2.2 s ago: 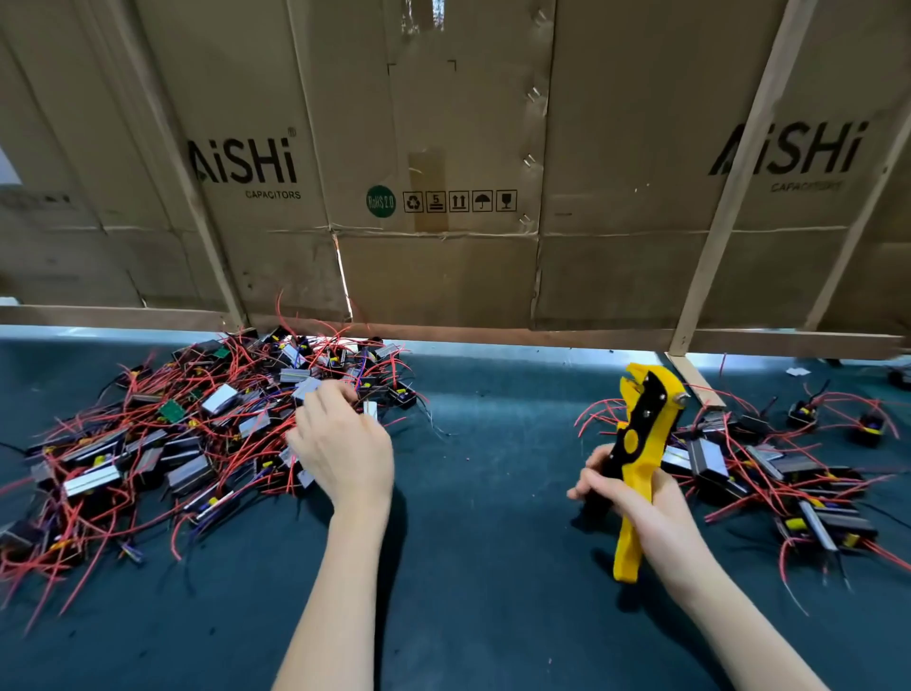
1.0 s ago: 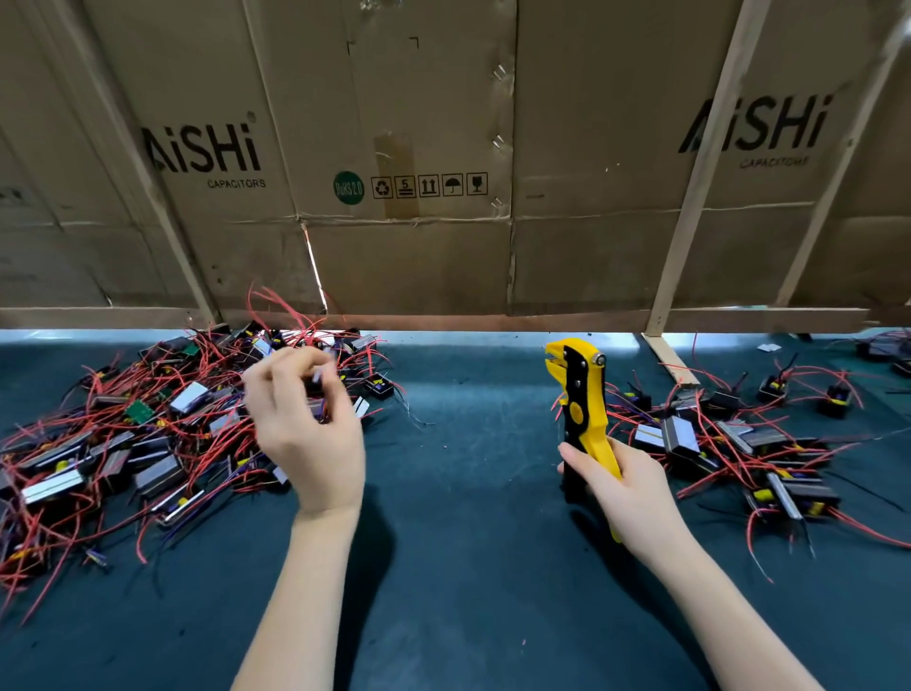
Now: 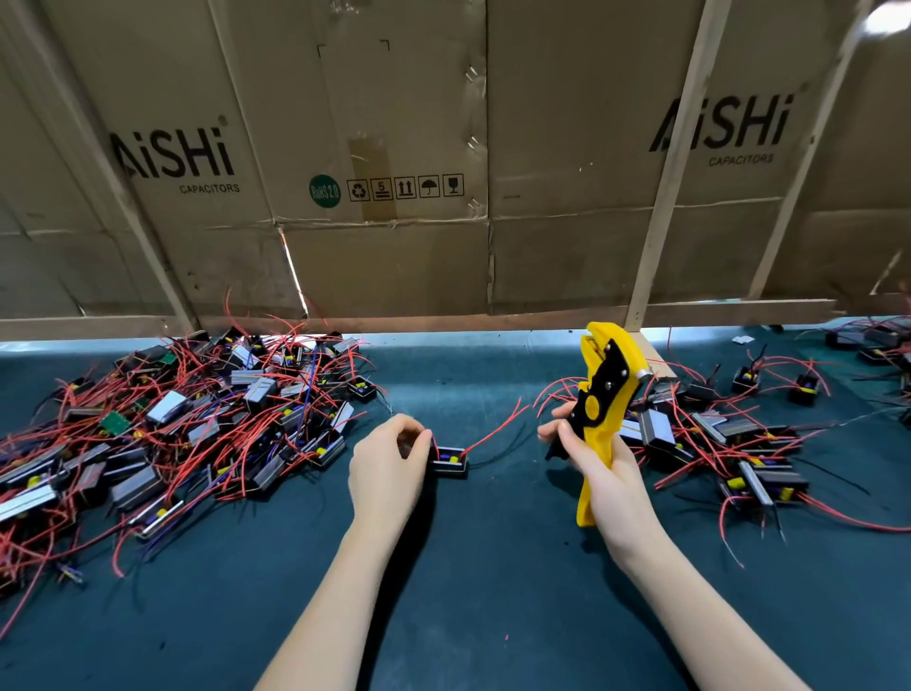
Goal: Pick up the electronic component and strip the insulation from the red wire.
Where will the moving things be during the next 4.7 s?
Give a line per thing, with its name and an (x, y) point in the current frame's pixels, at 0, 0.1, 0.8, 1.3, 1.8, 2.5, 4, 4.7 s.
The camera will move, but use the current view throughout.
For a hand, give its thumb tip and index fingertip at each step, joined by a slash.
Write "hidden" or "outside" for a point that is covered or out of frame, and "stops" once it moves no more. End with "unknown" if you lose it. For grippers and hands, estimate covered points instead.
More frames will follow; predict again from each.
yellow and black wire stripper: (598, 413) (604, 413) (601, 415) (542, 461) (544, 460) (538, 458) (556, 452) (540, 462)
black component with red wires: (448, 460) (451, 459) (455, 473) (444, 461) (449, 468) (451, 466) (451, 479) (446, 473)
left hand: (425, 431)/(425, 443) (437, 432)/(436, 443) (470, 442)/(478, 442) (468, 427)/(471, 435) (471, 429)/(475, 436) (467, 425)/(473, 433) (477, 444)/(480, 462) (473, 435)/(480, 446)
right hand: (558, 425)/(547, 422) (570, 422)/(549, 428) (581, 410)/(545, 447) (526, 455)/(522, 521) (528, 446)/(533, 525) (531, 435)/(518, 522) (548, 422)/(521, 499) (525, 446)/(524, 525)

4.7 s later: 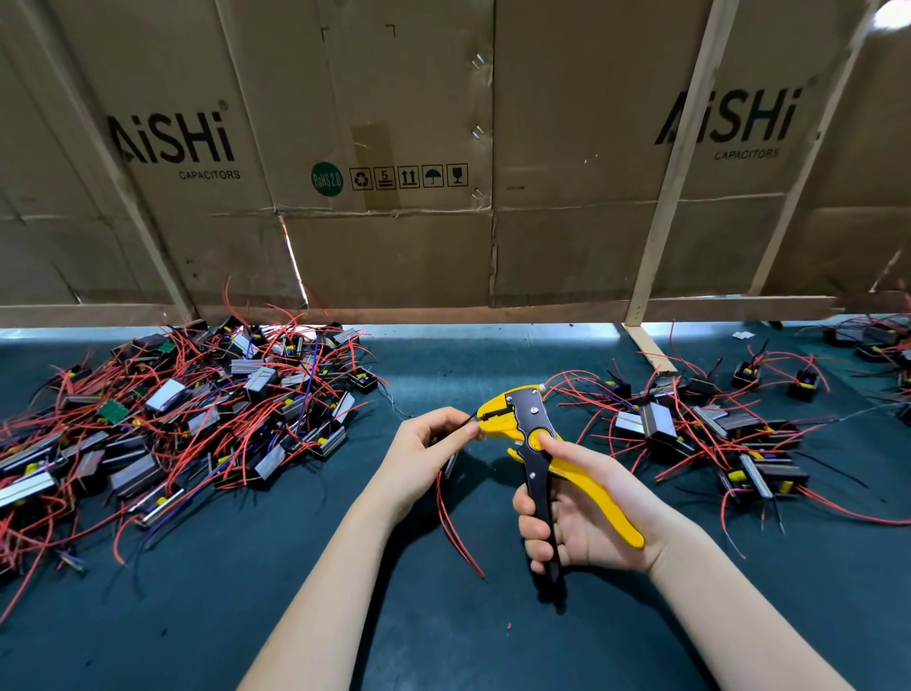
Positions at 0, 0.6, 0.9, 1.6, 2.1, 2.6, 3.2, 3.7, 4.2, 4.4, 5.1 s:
black component with red wires: (448, 464) (450, 463) (443, 463) (749, 437) stops
black component with red wires: hidden hidden hidden hidden hidden hidden (449, 472) (427, 460) (429, 463) (429, 463) (420, 491)
left hand: (476, 427)/(483, 438) (475, 425)/(482, 441) (463, 419)/(466, 431) (419, 383)/(412, 344) (352, 431)/(338, 410) (363, 441)/(358, 422) (470, 445)/(485, 439) (458, 438)/(466, 448) (461, 435)/(471, 444) (462, 437)/(470, 448) (458, 477)/(458, 472)
right hand: (529, 438)/(527, 516) (544, 422)/(536, 500) (539, 435)/(518, 489) (538, 450)/(517, 487) (541, 449)/(518, 483) (541, 446)/(517, 484) (535, 458)/(524, 508) (539, 450)/(534, 509) (539, 435)/(545, 507) (540, 430)/(551, 502) (539, 439)/(528, 501)

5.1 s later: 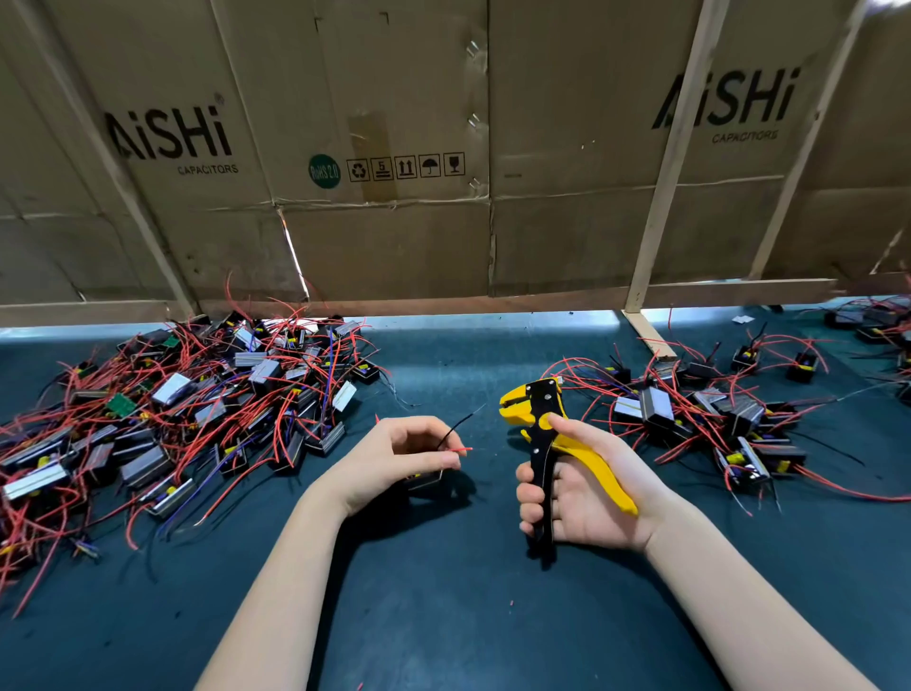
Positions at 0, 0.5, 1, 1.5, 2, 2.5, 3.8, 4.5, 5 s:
yellow and black wire stripper: (549, 436) (538, 444) (536, 436) (553, 441) (569, 457) (558, 441) (550, 433) stops
black component with red wires: (423, 476) (427, 469) (429, 469) (427, 463) (699, 373) (759, 421) stops
black component with red and blue wires: (327, 437) (327, 437) (327, 437) (327, 437) (327, 437) hidden (439, 453) (432, 463) (429, 458)
left hand: (459, 461)/(460, 456) (459, 432)/(461, 441) (464, 435)/(460, 444) (453, 437)/(451, 440) (628, 369)/(626, 312) (347, 388)/(330, 394) (461, 407)/(467, 412) (456, 409)/(458, 421) (458, 412)/(464, 422)
right hand: (538, 422)/(528, 483) (527, 433)/(527, 504) (532, 418)/(545, 489) (539, 419)/(520, 472) (545, 426)/(527, 464) (539, 425)/(520, 468) (538, 433)/(526, 480) (539, 441)/(526, 486) (540, 427)/(537, 488)

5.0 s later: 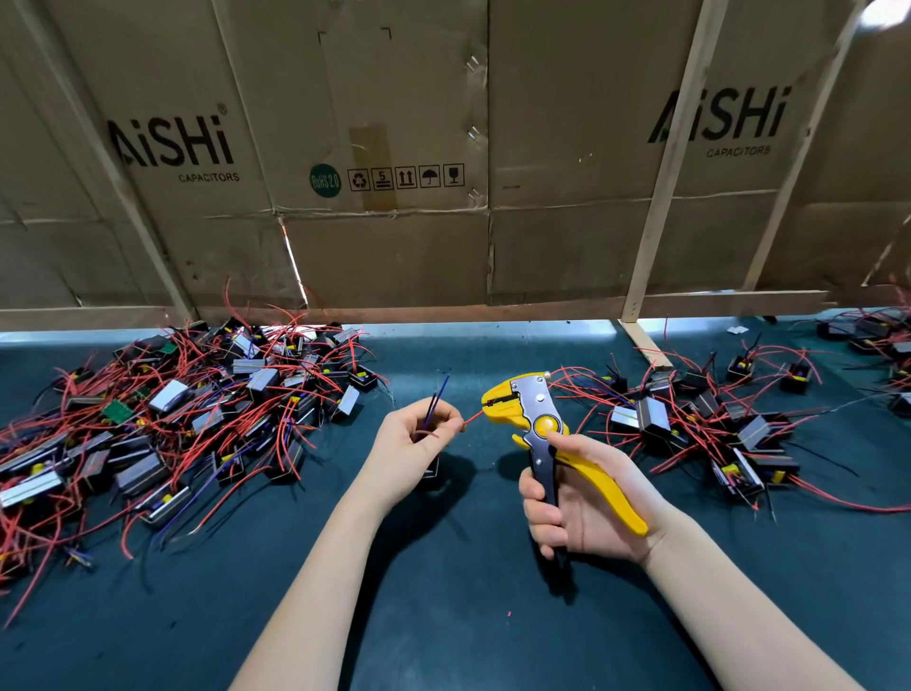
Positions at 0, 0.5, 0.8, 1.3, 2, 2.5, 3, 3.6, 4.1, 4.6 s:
black component with red and blue wires: (427, 467) (421, 469) (422, 470) (423, 468) (426, 469) (426, 468) (428, 468) (531, 387) hidden hidden
black component with red wires: (347, 400) (347, 400) (347, 400) (347, 400) (347, 400) (347, 400) (347, 400) (347, 400) (378, 415) (411, 430)
left hand: (456, 421)/(462, 431) (441, 407)/(447, 402) (454, 416)/(458, 413) (426, 417)/(440, 420) (458, 427)/(461, 449) (460, 429)/(458, 454) (462, 428)/(458, 457) (525, 349)/(518, 340) (402, 386)/(382, 356) (434, 431)/(429, 439)
right hand: (538, 437)/(535, 498) (545, 420)/(542, 492) (545, 421)/(543, 493) (554, 409)/(557, 475) (540, 422)/(524, 491) (526, 440)/(524, 510) (536, 422)/(551, 483) (528, 443)/(517, 485) stops

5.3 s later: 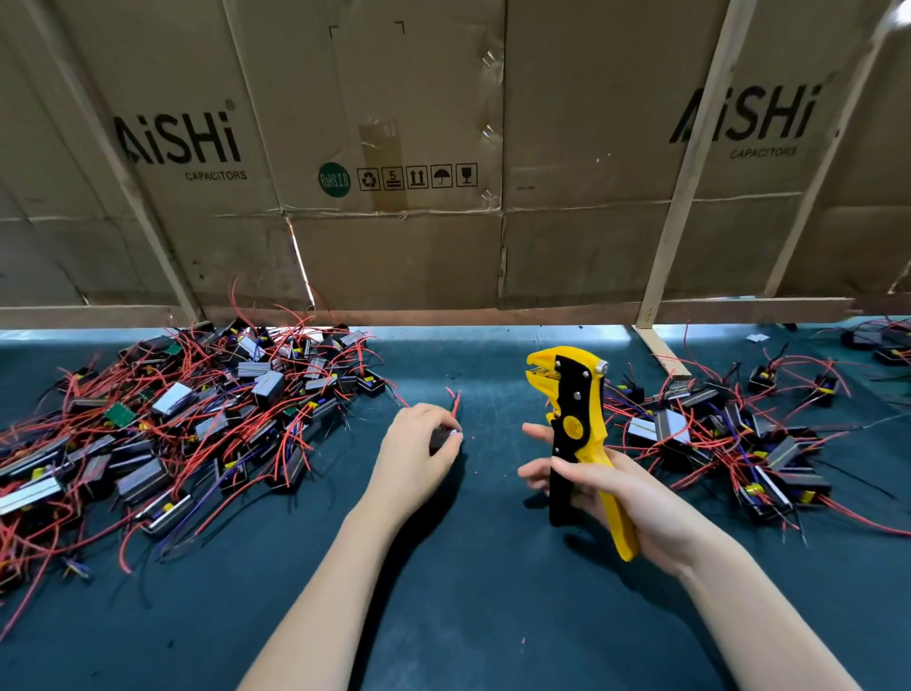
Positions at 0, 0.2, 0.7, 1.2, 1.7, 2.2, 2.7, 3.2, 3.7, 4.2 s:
yellow and black wire stripper: (576, 439) (578, 434) (586, 429) (579, 440) (564, 452) (565, 455) (582, 440) (564, 456) stops
black component with red wires: (438, 439) (425, 445) (433, 462) (412, 471) (442, 476) (439, 476) (430, 485) (427, 486) (434, 484) (437, 486)
left hand: (451, 440)/(457, 432) (430, 450)/(438, 425) (434, 423)/(442, 430) (450, 427)/(460, 432) (478, 423)/(488, 435) (476, 425)/(484, 438) (460, 471)/(456, 424) (463, 416)/(448, 470) (471, 427)/(448, 465) (475, 428)/(454, 473)
right hand: (553, 469)/(524, 464) (557, 460)/(526, 444) (570, 429)/(529, 455) (562, 435)/(533, 494) (544, 458)/(542, 525) (541, 448)/(560, 529) (563, 432)/(548, 501) (544, 456)/(541, 523) (543, 453)/(540, 524) (542, 441)/(560, 523)

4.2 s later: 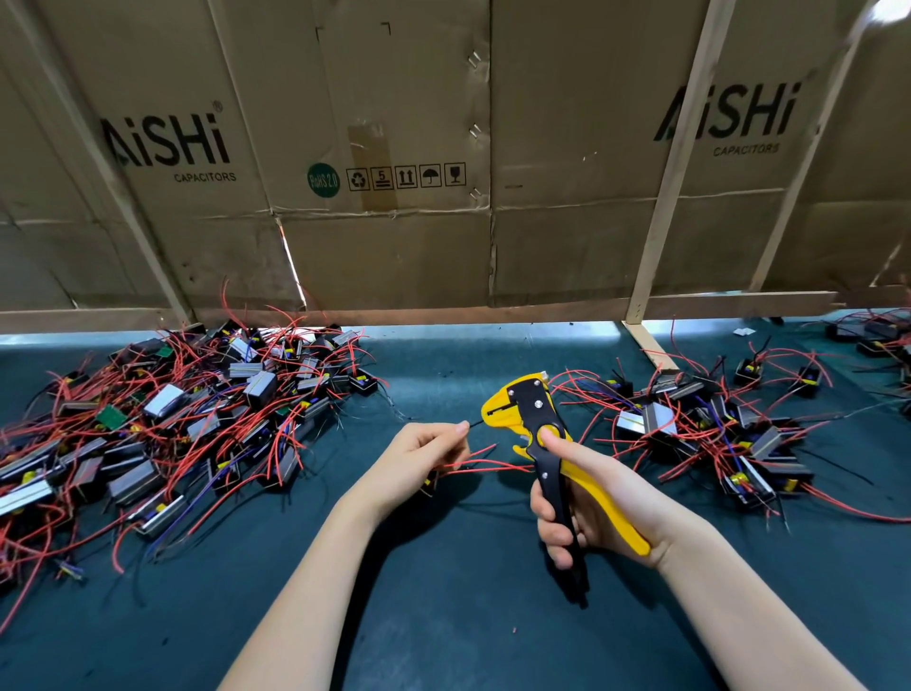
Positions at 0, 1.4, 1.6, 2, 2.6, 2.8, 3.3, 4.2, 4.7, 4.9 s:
yellow and black wire stripper: (552, 450) (556, 446) (570, 481) (558, 446) (562, 445) (562, 446) (556, 447) (539, 454) (540, 444) (559, 437)
black component with red wires: (428, 482) (492, 410) (696, 367) (767, 400) stops
black component with red wires: hidden hidden hidden hidden (328, 399) (405, 399) (438, 446) (455, 456) stops
left hand: (466, 423)/(446, 468) (514, 391)/(505, 374) (627, 411)/(589, 330) (347, 405)/(353, 375) (337, 413)/(325, 388) (419, 424)/(407, 397) (452, 442)/(457, 429) (468, 442)/(471, 443) stops
right hand: (531, 435)/(550, 515) (538, 442)/(526, 499) (545, 444)/(530, 493) (540, 446)/(529, 504) (543, 444)/(532, 504) (542, 444)/(533, 503) (539, 445)/(529, 509) (525, 446)/(528, 520) (532, 431)/(543, 507) (545, 419)/(542, 493)

